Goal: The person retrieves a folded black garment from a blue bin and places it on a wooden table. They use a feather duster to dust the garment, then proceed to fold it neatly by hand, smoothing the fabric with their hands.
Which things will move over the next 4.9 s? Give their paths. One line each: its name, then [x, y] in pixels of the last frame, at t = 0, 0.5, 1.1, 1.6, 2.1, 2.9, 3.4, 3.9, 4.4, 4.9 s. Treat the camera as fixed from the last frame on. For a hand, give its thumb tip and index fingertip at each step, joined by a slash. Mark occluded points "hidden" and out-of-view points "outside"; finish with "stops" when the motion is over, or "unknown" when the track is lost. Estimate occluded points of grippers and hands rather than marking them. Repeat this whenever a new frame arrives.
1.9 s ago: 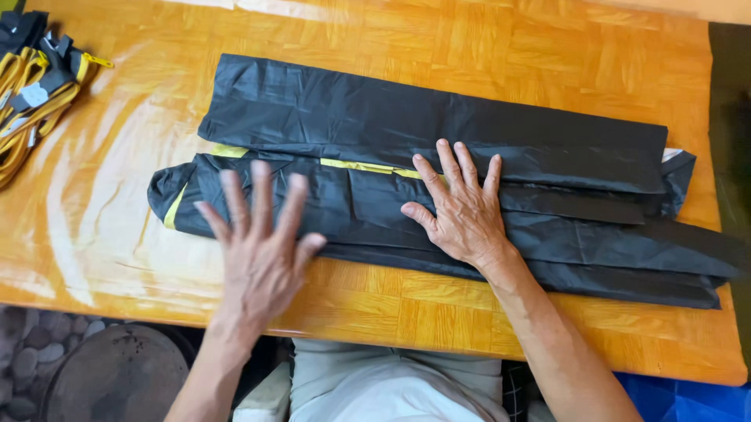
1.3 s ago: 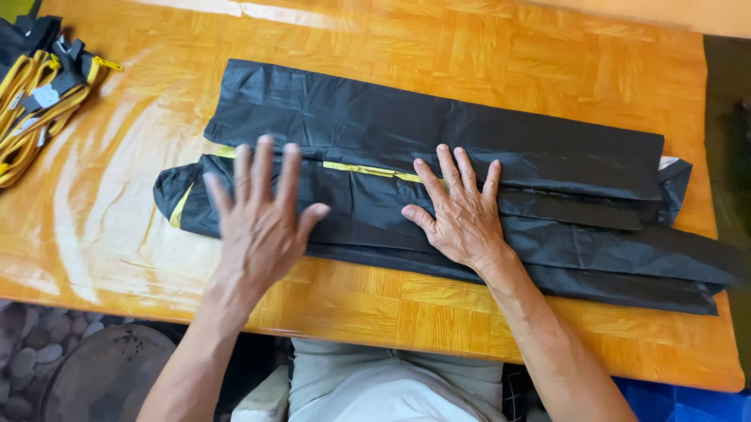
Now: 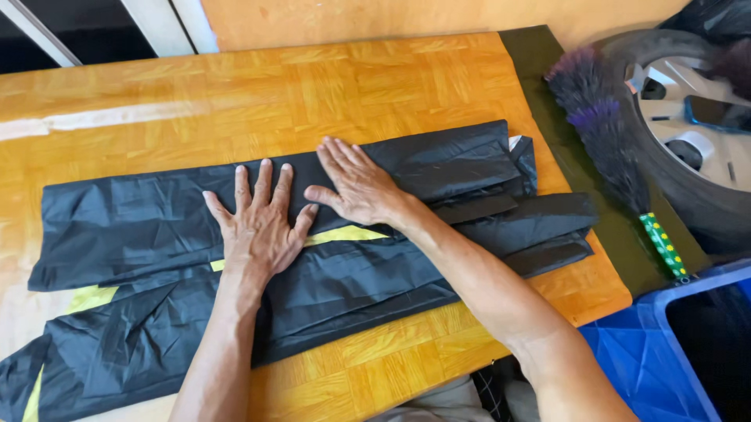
black garment with yellow trim: [305, 246] [305, 246] [305, 246] [305, 246] [330, 247] [324, 246] [320, 248] [308, 262] stops
left hand: [310, 209]/[288, 167] [314, 208]/[290, 167] [284, 194]/[269, 166] [185, 178]/[130, 174] [52, 184]/[45, 188] [72, 180]/[45, 179] [173, 187]/[119, 174] [267, 222]/[222, 177] [303, 265]/[280, 223] [305, 266]/[281, 224]
right hand: [308, 194]/[321, 150] [452, 135]/[475, 118] [287, 187]/[295, 158] [277, 206]/[293, 162] [274, 204]/[293, 161] [268, 215]/[293, 160] [269, 219]/[294, 161] [270, 217]/[293, 161] [289, 188]/[297, 153] [369, 243]/[383, 185]

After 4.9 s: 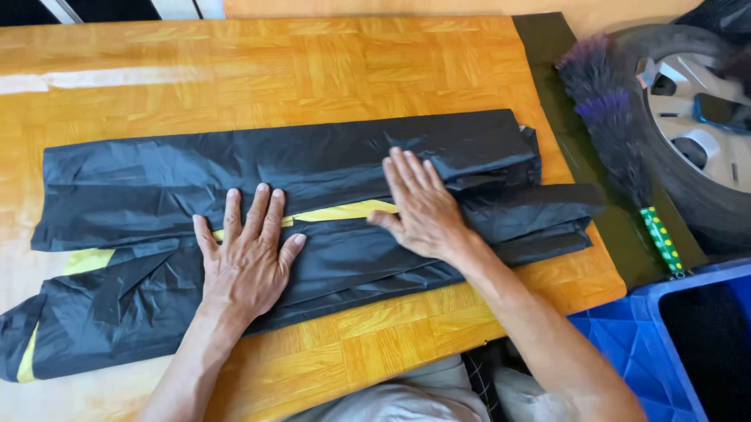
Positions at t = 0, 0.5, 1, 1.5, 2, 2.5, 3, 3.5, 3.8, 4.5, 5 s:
black garment with yellow trim: [307, 227] [307, 227] [315, 226] [318, 225] [319, 225] [316, 225] [320, 222] [327, 227] [321, 225] [325, 230] [320, 225]
left hand: [303, 237]/[281, 194] [306, 237]/[282, 194] [306, 240]/[282, 191] [305, 241]/[299, 198] [305, 240]/[295, 198] [306, 241]/[296, 197] [310, 242]/[276, 187] [316, 249]/[300, 231] [313, 248]/[301, 231] [350, 225]/[345, 187] [346, 230]/[343, 187]
right hand: [368, 218]/[386, 162] [487, 154]/[496, 128] [478, 191]/[472, 166] [374, 204]/[376, 172] [453, 180]/[480, 144] [472, 160]/[461, 140] [497, 184]/[499, 185] [462, 180]/[478, 179] [367, 206]/[381, 157] [404, 200]/[429, 156] [352, 189]/[375, 127]

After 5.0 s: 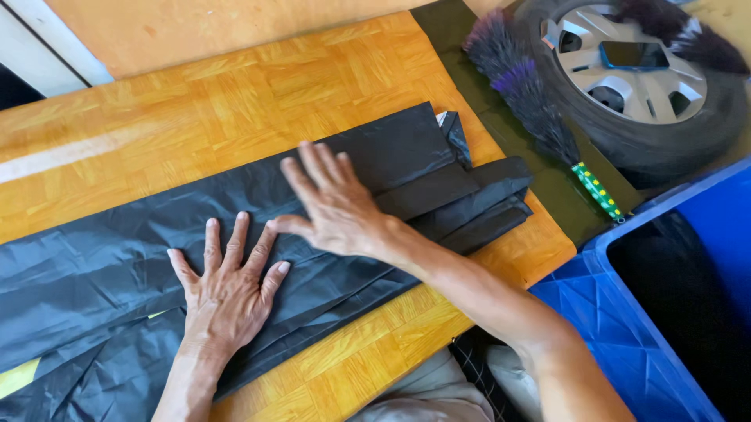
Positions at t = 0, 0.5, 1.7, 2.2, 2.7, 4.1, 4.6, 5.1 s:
left hand: [285, 267]/[272, 224] [283, 266]/[270, 223] [283, 262]/[253, 220] [250, 211]/[222, 189] [124, 227]/[73, 220] [191, 229]/[145, 195] [238, 240]/[179, 194] [251, 243]/[177, 196]
right hand: [276, 226]/[286, 157] [344, 157]/[364, 115] [230, 209]/[230, 177] [245, 230]/[228, 180] [215, 236]/[226, 180] [217, 246]/[227, 182] [246, 240]/[233, 173] [363, 138]/[398, 105]

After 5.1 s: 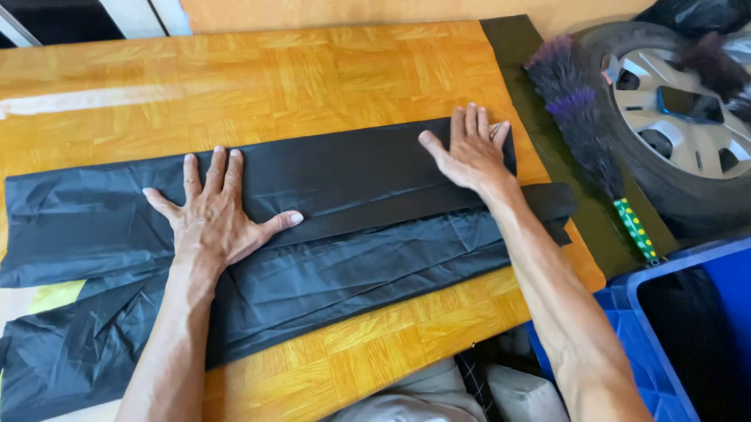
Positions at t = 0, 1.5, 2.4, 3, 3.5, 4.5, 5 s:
black garment with yellow trim: [282, 246] [282, 246] [282, 246] [282, 246] [307, 246] stops
left hand: [301, 213]/[238, 154] [308, 212]/[243, 150] [381, 306]/[352, 235] [106, 286]/[25, 273] [52, 294]/outside outside [18, 389]/outside
right hand: [423, 133]/[458, 109] [470, 215]/[468, 174] [314, 214]/[316, 164] [308, 245]/[316, 166] stops

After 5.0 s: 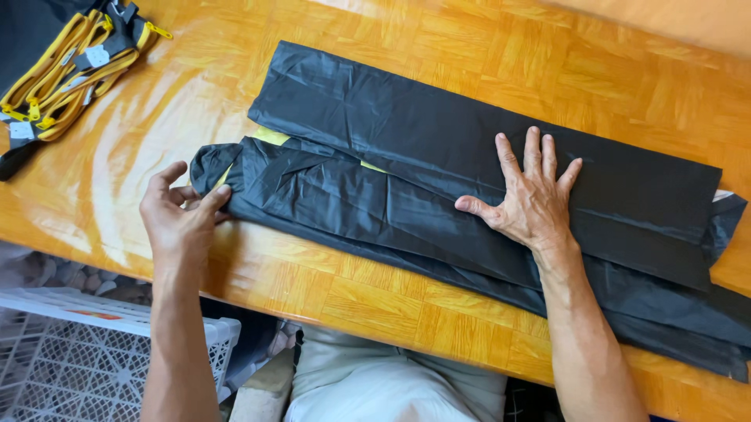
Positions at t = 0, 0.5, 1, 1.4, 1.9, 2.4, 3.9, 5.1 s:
black garment with yellow trim: [466, 205] [466, 199] [466, 199] [466, 199] [466, 199] [466, 199] [465, 204] [447, 197]
left hand: [225, 186]/[186, 165] [369, 232]/[372, 194] [428, 228]/[429, 172] [480, 181]/[483, 129] [476, 184]/[482, 134] [492, 197]/[484, 137] [485, 226]/[487, 133] [478, 183]/[480, 130]
right hand: [458, 205]/[500, 135] [458, 208]/[502, 140] [459, 210]/[504, 139] [462, 210]/[510, 139] [573, 160]/[611, 144] [578, 182]/[619, 162] [594, 337]/[618, 319] [455, 288]/[480, 264]

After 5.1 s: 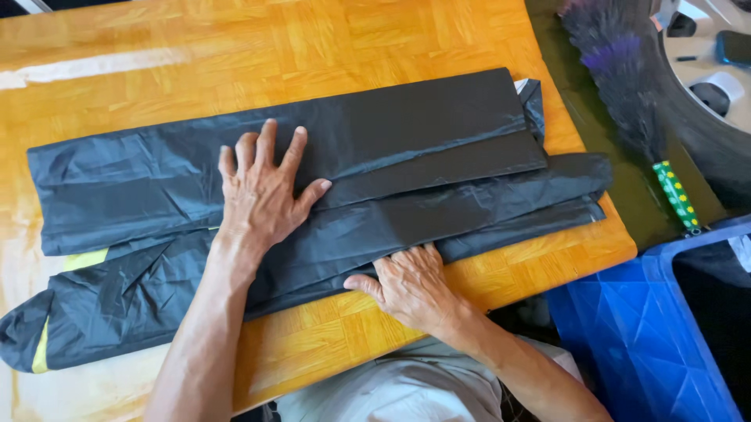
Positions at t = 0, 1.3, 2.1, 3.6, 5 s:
black garment with yellow trim: [307, 211] [288, 215] [292, 210] [304, 212] [304, 212]
left hand: [325, 184]/[300, 133] [327, 272]/[320, 185] [317, 200]/[284, 149] [308, 191]/[265, 133] [268, 290]/[275, 258]
right hand: [363, 287]/[375, 249] [359, 284]/[353, 238] [334, 193]/[340, 143] [312, 163]/[331, 113] [316, 163]/[333, 117]

